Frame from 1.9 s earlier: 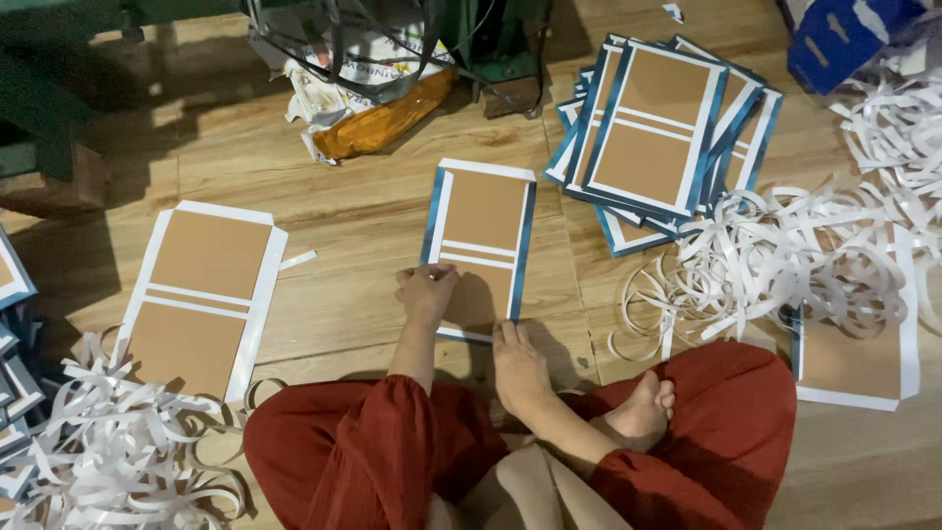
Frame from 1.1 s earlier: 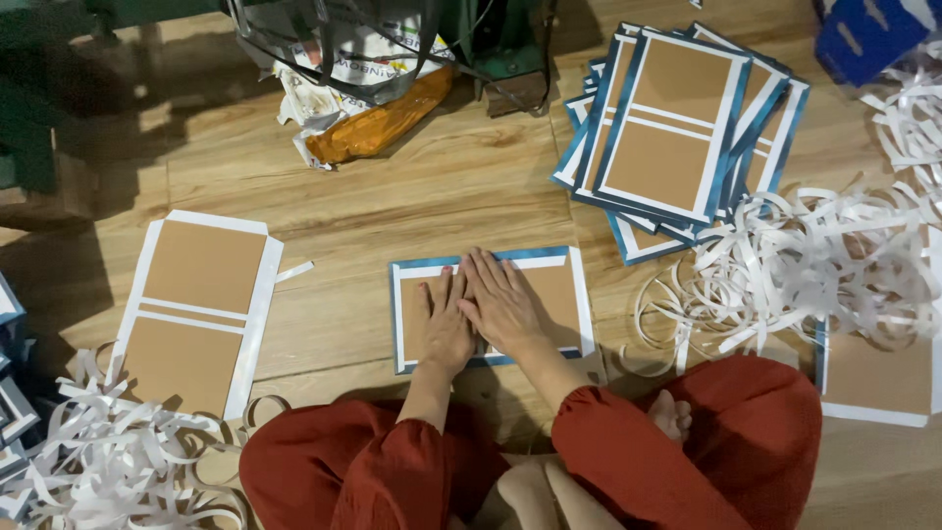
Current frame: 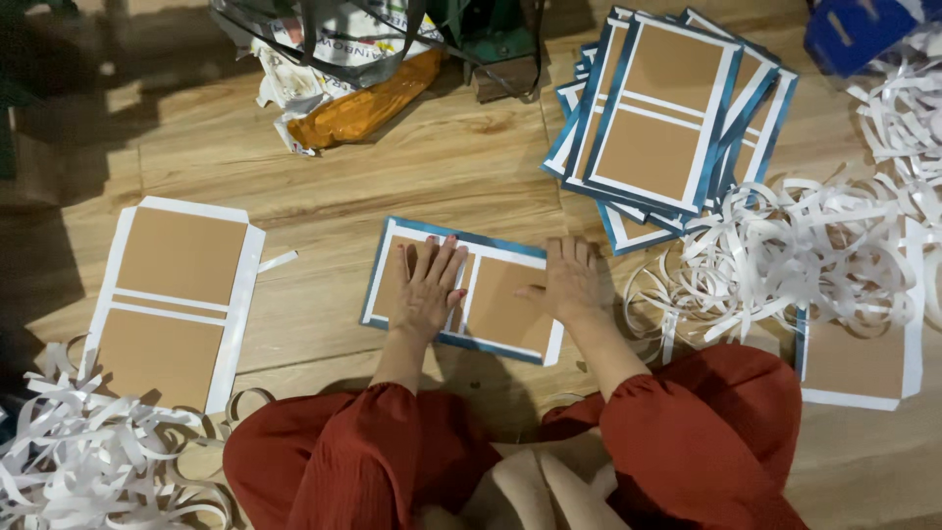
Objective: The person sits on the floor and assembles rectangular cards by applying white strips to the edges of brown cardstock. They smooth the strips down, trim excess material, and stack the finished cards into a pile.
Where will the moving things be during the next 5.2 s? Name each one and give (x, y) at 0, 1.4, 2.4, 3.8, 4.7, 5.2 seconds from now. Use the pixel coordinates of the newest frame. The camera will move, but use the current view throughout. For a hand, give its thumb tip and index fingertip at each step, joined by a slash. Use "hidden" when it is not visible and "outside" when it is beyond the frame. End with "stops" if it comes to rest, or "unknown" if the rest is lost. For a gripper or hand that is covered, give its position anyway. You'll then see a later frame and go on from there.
brown card with blue and white border: (465, 290) (456, 294) (456, 290) (481, 274) (477, 255) (479, 251)
left hand: (464, 290)/(463, 247) (498, 325)/(458, 264) (497, 321)/(458, 263) (417, 307)/(429, 265) (433, 353)/(438, 314) (449, 332)/(444, 284)
right hand: (520, 294)/(547, 249) (464, 207)/(480, 201) (494, 241)/(508, 235) (484, 360)/(488, 293) (486, 306)/(488, 299) (468, 362)/(470, 362)

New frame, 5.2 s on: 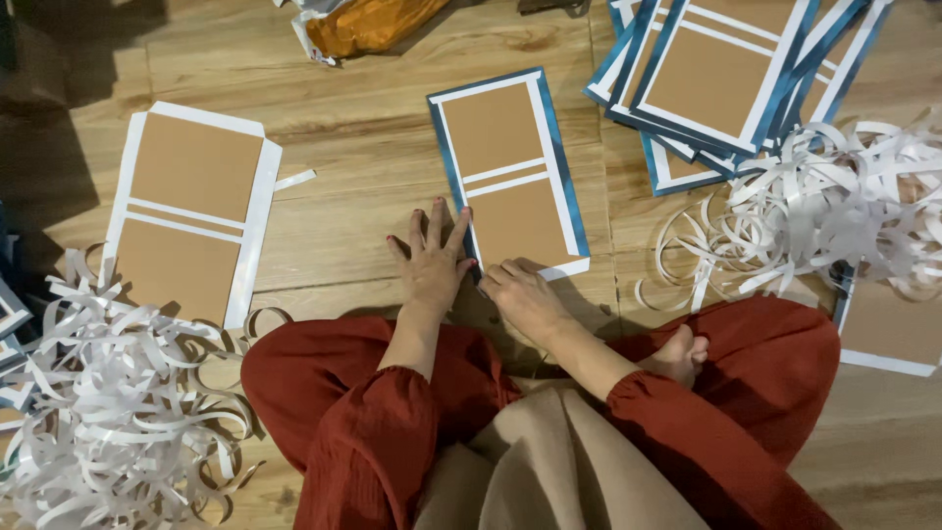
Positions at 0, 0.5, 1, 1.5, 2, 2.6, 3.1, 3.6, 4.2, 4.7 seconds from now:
left hand: (470, 263)/(467, 212) (473, 265)/(468, 213) (472, 263)/(466, 213) (473, 265)/(467, 215) (473, 265)/(466, 214) (474, 265)/(468, 215) (471, 260)/(464, 210) (500, 273)/(481, 223) (503, 263)/(499, 228) (507, 252)/(496, 224)
right hand: (488, 294)/(490, 295) (490, 296)/(490, 297) (534, 272)/(538, 268) (492, 302)/(501, 300) (498, 297)/(497, 290) (490, 288)/(491, 283) (847, 217)/(845, 206) (563, 227)/(579, 238) (541, 278)/(544, 227) (540, 261)/(541, 214)

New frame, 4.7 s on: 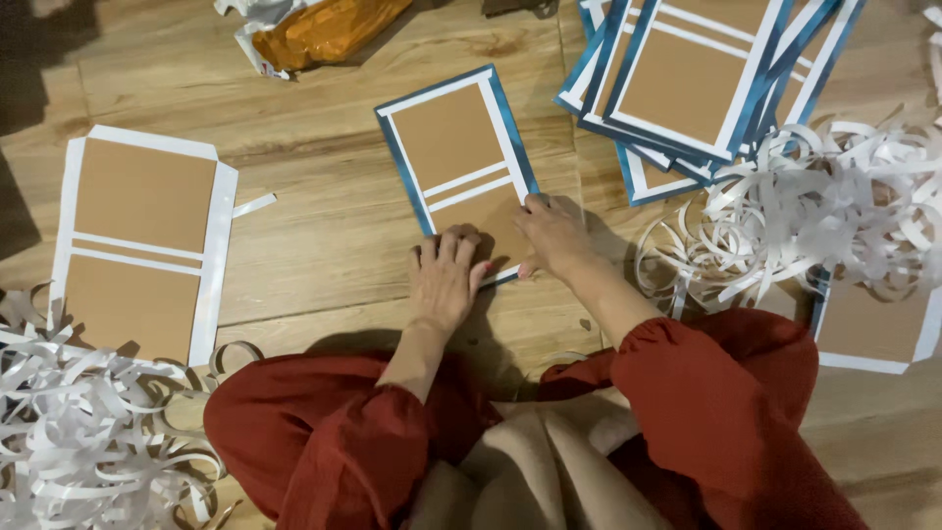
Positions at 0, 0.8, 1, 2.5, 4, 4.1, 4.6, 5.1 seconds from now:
brown card with blue and white border: (467, 184) (468, 176) (468, 175) (468, 163) (719, 72) stops
brown card with white flaps: (140, 252) (140, 252) (140, 252) (140, 252) (488, 199) (488, 203) (478, 194) (510, 184)
left hand: (487, 268)/(474, 239) (517, 339)/(498, 275) (513, 340)/(469, 284) (491, 351)/(460, 294) (402, 278)/(379, 227) (405, 280)/(380, 229) (412, 279)/(380, 235) (440, 284)/(415, 231)
right hand: (522, 275)/(520, 225) (507, 314)/(529, 265) (515, 304)/(540, 256) (538, 224)/(555, 219) (550, 270)/(567, 260) (554, 274)/(567, 268) (562, 293)/(568, 297) (841, 202)/(884, 184)

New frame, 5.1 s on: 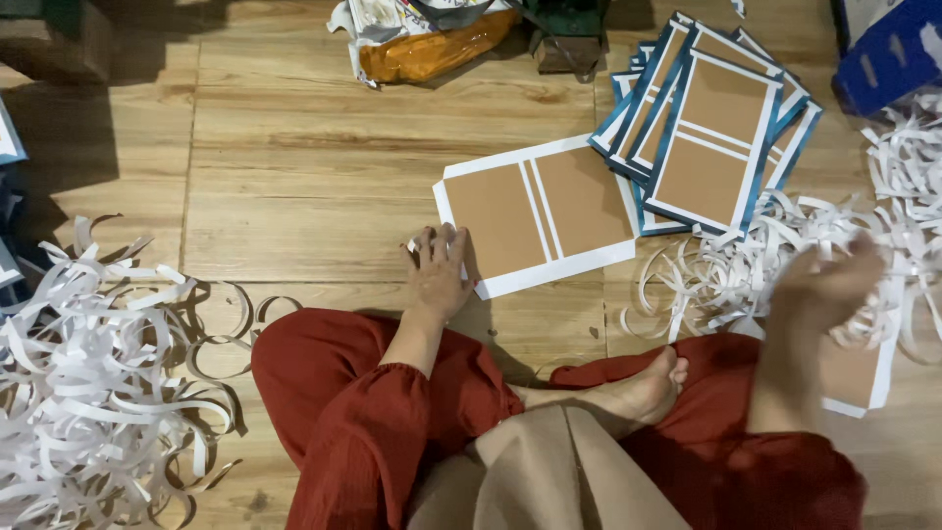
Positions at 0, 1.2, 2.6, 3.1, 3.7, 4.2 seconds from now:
brown card with white flaps: (539, 213) (549, 219) (550, 223) (500, 220) stops
left hand: (474, 280)/(462, 229) (471, 277)/(455, 221) (478, 277)/(455, 219) (497, 303)/(487, 240) (503, 305)/(489, 243) (402, 264)/(391, 231)
right hand: (815, 250)/(847, 238) (488, 303)/(493, 302) (850, 229)/(828, 204) (592, 266)/(596, 273) (572, 264)/(598, 272) (575, 260)/(587, 267)

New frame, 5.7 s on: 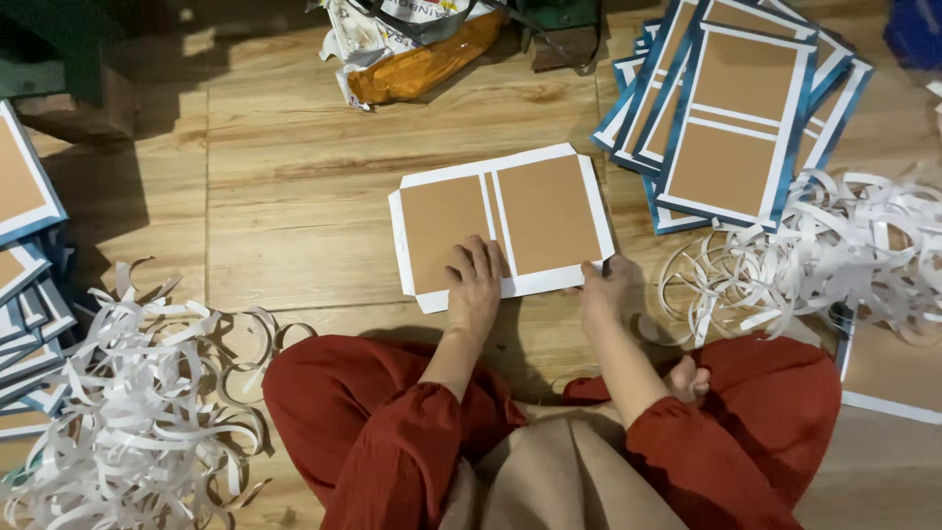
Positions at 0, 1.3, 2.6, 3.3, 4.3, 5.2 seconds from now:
brown card with white flaps: (499, 225) (491, 198) (486, 192) (486, 191) (511, 213) (520, 237)
left hand: (486, 274)/(489, 242) (489, 255)/(479, 229) (485, 239)/(479, 221) (483, 241)/(479, 221) (446, 261)/(431, 258) (454, 288)/(436, 242)
right hand: (581, 255)/(603, 252) (520, 251)/(520, 204) (433, 338)/(443, 291) (437, 317)/(442, 282) (532, 269)/(541, 269) (512, 238)/(510, 231)

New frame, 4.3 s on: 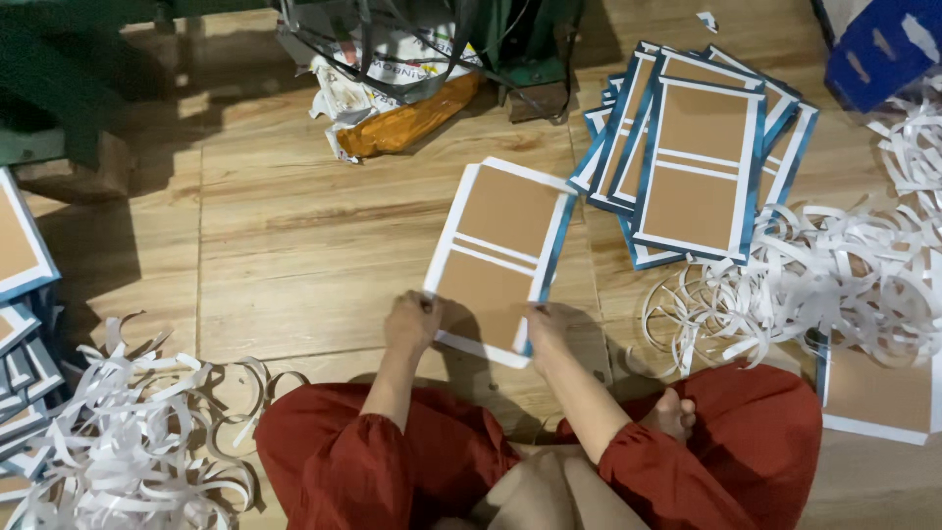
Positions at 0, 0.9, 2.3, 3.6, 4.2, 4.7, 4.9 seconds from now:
brown card with white flaps: (499, 258) (508, 283) (495, 266) (500, 266) (498, 266) (490, 265) (489, 270)
left hand: (437, 306)/(423, 304) (446, 334)/(427, 290) (441, 316)/(441, 268) (444, 318)/(445, 268) (521, 345)/(510, 292) (519, 333)/(491, 283) (501, 326)/(487, 285)
right hand: (522, 311)/(530, 310) (500, 284)/(498, 277) (457, 348)/(460, 348) (890, 225)/(899, 224) (598, 292)/(598, 296) (570, 279)/(583, 278) (574, 292)/(601, 286)

